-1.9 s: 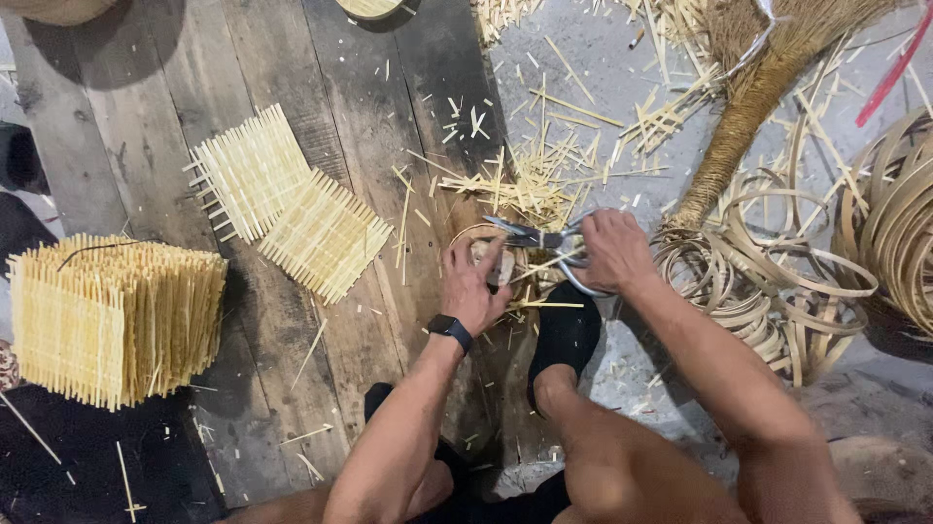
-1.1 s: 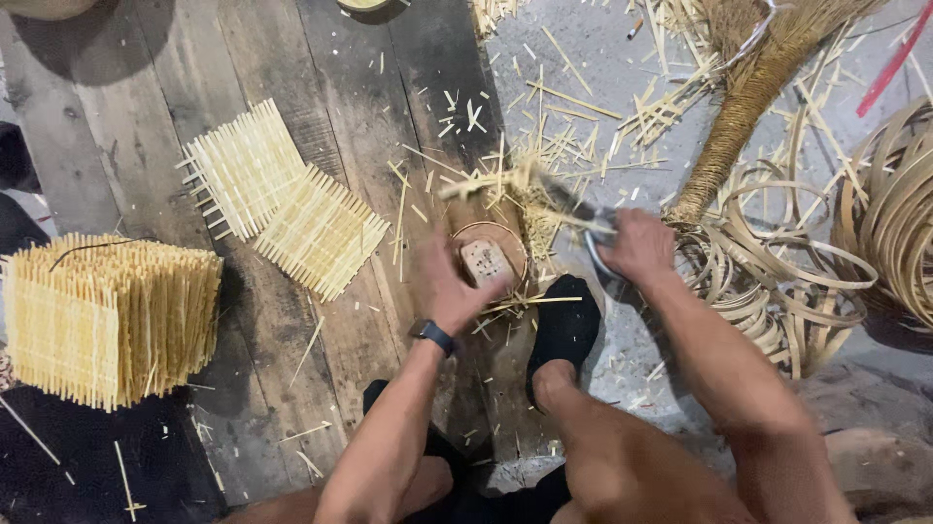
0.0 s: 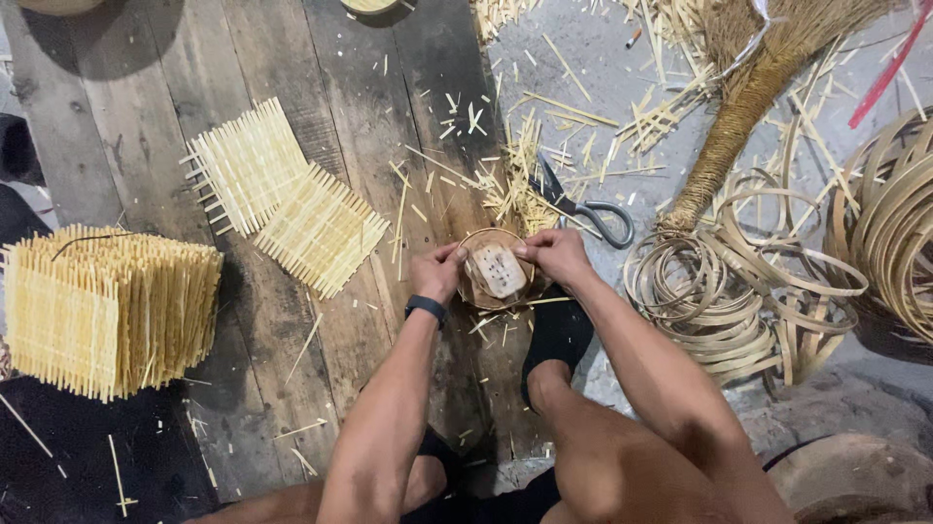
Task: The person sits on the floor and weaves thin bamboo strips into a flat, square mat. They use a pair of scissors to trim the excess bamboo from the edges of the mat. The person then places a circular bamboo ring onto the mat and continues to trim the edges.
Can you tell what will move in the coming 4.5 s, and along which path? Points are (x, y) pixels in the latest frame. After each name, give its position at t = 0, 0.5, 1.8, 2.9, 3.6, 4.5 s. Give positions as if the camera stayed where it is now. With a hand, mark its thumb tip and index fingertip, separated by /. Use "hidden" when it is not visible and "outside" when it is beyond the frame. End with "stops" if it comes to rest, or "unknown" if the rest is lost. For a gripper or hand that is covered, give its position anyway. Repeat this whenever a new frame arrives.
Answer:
round wooden mold with block handle: (496, 271) (493, 290) (498, 274) (498, 281) (461, 257) hidden
woven bamboo mat: (321, 230) (321, 230) (321, 230) (321, 230) (322, 217) (448, 242)
left hand: (464, 247)/(460, 242) (471, 249)/(471, 242) (478, 258)/(480, 241) (457, 237)/(465, 253) (340, 246)/(335, 237) (415, 253)/(406, 238)
right hand: (519, 251)/(525, 250) (510, 256)/(514, 248) (486, 285)/(499, 268) (520, 271)/(504, 277) (501, 257)/(493, 262) (508, 236)/(506, 226)

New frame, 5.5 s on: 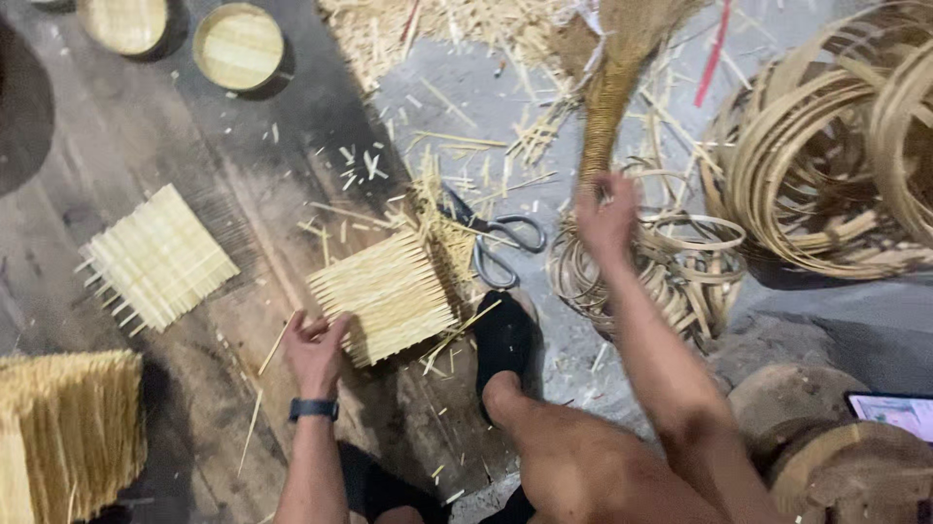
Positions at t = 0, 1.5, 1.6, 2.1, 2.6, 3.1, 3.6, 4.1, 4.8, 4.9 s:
woven bamboo mat: (383, 297) (423, 260) stops
thin bamboo ring: hidden (491, 420) (461, 425) (436, 415) (379, 341) (403, 348) (397, 299) (411, 324) (403, 288) (406, 287)
left hand: (344, 318)/(301, 312) (334, 350)/(382, 374) (325, 308)/(391, 363) (292, 320)/(369, 355) (286, 308)/(312, 330) (341, 296)/(340, 321) (309, 285)/(337, 282) (349, 291)/(358, 302) (345, 280)/(348, 290) (363, 286)/(359, 284)
right hand: (586, 194)/(597, 181) (413, 400)/(431, 364) (388, 417)/(390, 389) (358, 393)/(350, 358) (407, 271)/(406, 299) (404, 272)/(434, 309) (427, 247)/(420, 255) (415, 252)/(432, 277) (433, 264)/(440, 253) (433, 259)/(441, 250)

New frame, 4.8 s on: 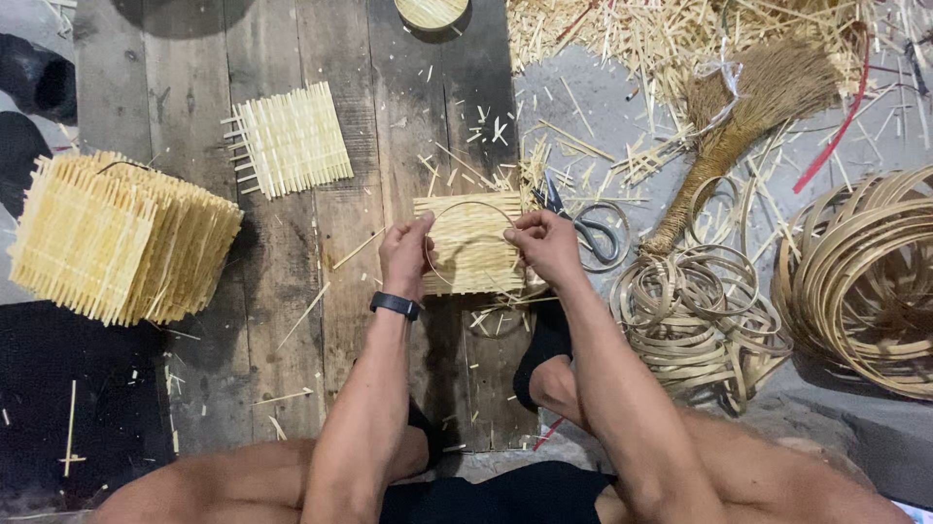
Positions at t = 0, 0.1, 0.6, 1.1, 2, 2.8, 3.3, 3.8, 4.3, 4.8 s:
woven bamboo mat: (471, 245) (471, 245) (471, 245) (471, 245) (480, 243) (485, 230) (492, 228) (501, 225) (497, 222) (481, 248)
thin bamboo ring: (472, 245) (471, 247) (471, 239) (474, 241) (485, 257) (486, 243) (495, 240) (505, 235) (501, 231) (489, 245)
left hand: (427, 218)/(423, 229) (435, 232)/(429, 230) (432, 239)/(427, 231) (433, 239)/(426, 237) (447, 255)/(436, 245) (462, 224)/(456, 211) (483, 205)/(486, 198) (492, 201)/(494, 192) (485, 191)/(483, 190) (477, 205)/(467, 210)
right hand: (508, 233)/(516, 228) (506, 231)/(514, 227) (508, 228)/(516, 222) (510, 229)/(514, 222) (522, 247)/(527, 240) (509, 239)/(512, 252) (479, 271)/(485, 289) (489, 269)/(487, 274) (481, 271)/(492, 295) (509, 214)/(525, 236)

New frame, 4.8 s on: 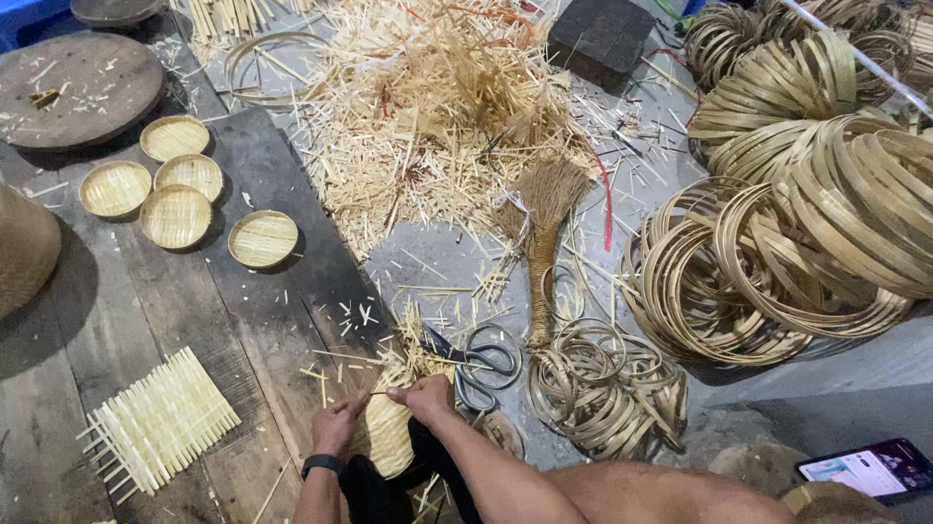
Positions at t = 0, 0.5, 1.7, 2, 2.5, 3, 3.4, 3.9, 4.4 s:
large metal scissors: (458, 358) (458, 358) (458, 358) (458, 358) (458, 358) (458, 358) (446, 374) (476, 393) (430, 423)
round wooden mold with block handle: hidden hidden (374, 441) (381, 446) (382, 445) (368, 415) (374, 432) (389, 436) (381, 430)
woven bamboo mat: (388, 431) (379, 438) (373, 433) (378, 438) (379, 435) (365, 400) (375, 423) (385, 429) (380, 425)
thin bamboo ring: (388, 429) (379, 435) (372, 434) (378, 440) (379, 437) (365, 402) (375, 425) stops
thin bamboo ring: (491, 357) (491, 357) (491, 357) (485, 367) (505, 390) (540, 298) (521, 301) stops
left hand: (362, 397)/(356, 405) (343, 430)/(335, 435) (396, 470)/(371, 432) (400, 473)/(364, 422) (399, 470)/(359, 423) (394, 438)/(369, 399) (383, 467)/(375, 415) (395, 464)/(386, 416) (403, 450)/(392, 414)
right hand: (390, 394)/(413, 405) (346, 402)/(359, 398) (482, 390)/(485, 374) (485, 403)/(492, 385) (509, 414)/(502, 405) (525, 349)/(528, 341) (477, 417)/(485, 383) (483, 429)/(499, 422) (439, 459)/(459, 472)

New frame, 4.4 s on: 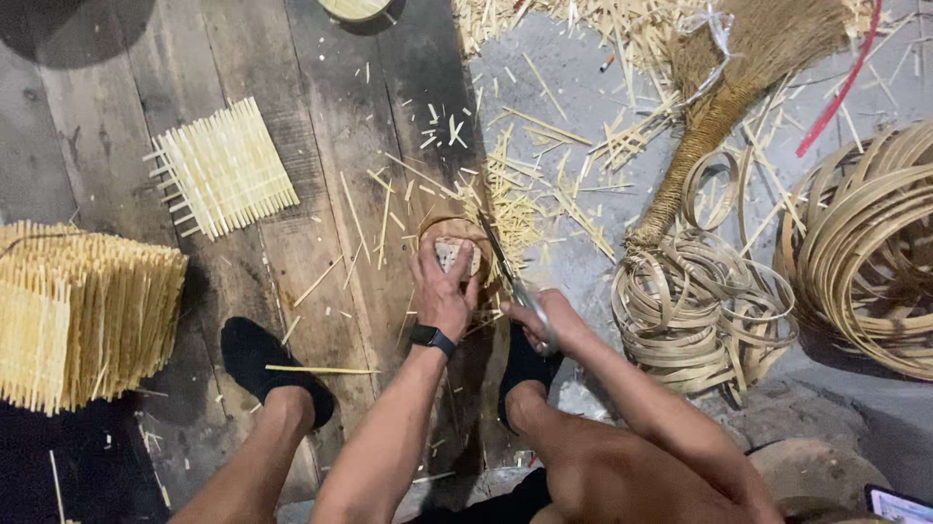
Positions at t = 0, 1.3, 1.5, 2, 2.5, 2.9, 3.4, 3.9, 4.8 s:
large metal scissors: (510, 277) (526, 250) (518, 244) (520, 245) (527, 244) (521, 243) (519, 245) (516, 247) (563, 202)
round wooden mold with block handle: (455, 255) (453, 261) (454, 259) (455, 262) (453, 261) (448, 264) (452, 268) (454, 275) (469, 277)
woven bamboo mat: (455, 250) (450, 252) (452, 253) (454, 259) (453, 260) (448, 261) (452, 264) (451, 269) (467, 271)
thin bamboo ring: (455, 250) (450, 252) (452, 253) (454, 259) (453, 260) (448, 261) (452, 264) (451, 269) (467, 271)
left hand: (472, 281)/(471, 244) (476, 275)/(434, 241) (471, 278)/(441, 236) (462, 282)/(450, 240) (468, 288)/(452, 239) (468, 289)/(463, 245) (474, 289)/(461, 243) (468, 292)/(446, 246) (466, 270)/(432, 238)
right hand: (505, 306)/(520, 323) (536, 270)/(558, 246) (530, 266)/(553, 246) (546, 258)/(558, 243) (550, 260)/(561, 242) (550, 262)/(558, 239) (544, 263)/(559, 243) (542, 259)/(555, 240) (555, 244)/(594, 219)

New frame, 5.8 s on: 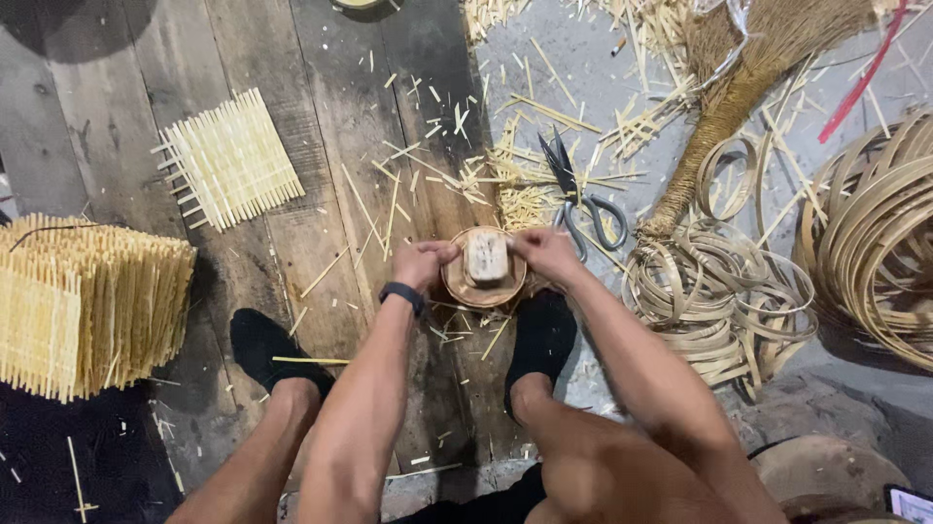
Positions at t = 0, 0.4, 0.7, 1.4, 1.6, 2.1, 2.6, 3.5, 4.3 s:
round wooden mold with block handle: (485, 262) (484, 278) (488, 274) (491, 242) (503, 256) (515, 262) (530, 278) (520, 292) (468, 251)
woven bamboo mat: (484, 268) (481, 279) (483, 276) (491, 248) (494, 245) (506, 251) (485, 258) outside outside
thin bamboo ring: (484, 268) (481, 279) (483, 276) (491, 248) (494, 245) (506, 251) (485, 258) outside outside
left hand: (455, 247)/(453, 246) (457, 291)/(466, 285) (460, 289)/(469, 280) (466, 267)/(467, 249) (468, 261)/(456, 243) (481, 234)/(483, 223) (463, 220)/(466, 231) (405, 157)/(407, 132) (326, 160)/(275, 146)
right hand: (510, 243)/(513, 247) (513, 284)/(514, 287) (513, 287)/(513, 281) (521, 261)/(516, 254) (530, 244)/(539, 230) (500, 280)/(527, 239) (523, 287)/(533, 253) (521, 289)/(521, 272) (506, 262)/(499, 265)

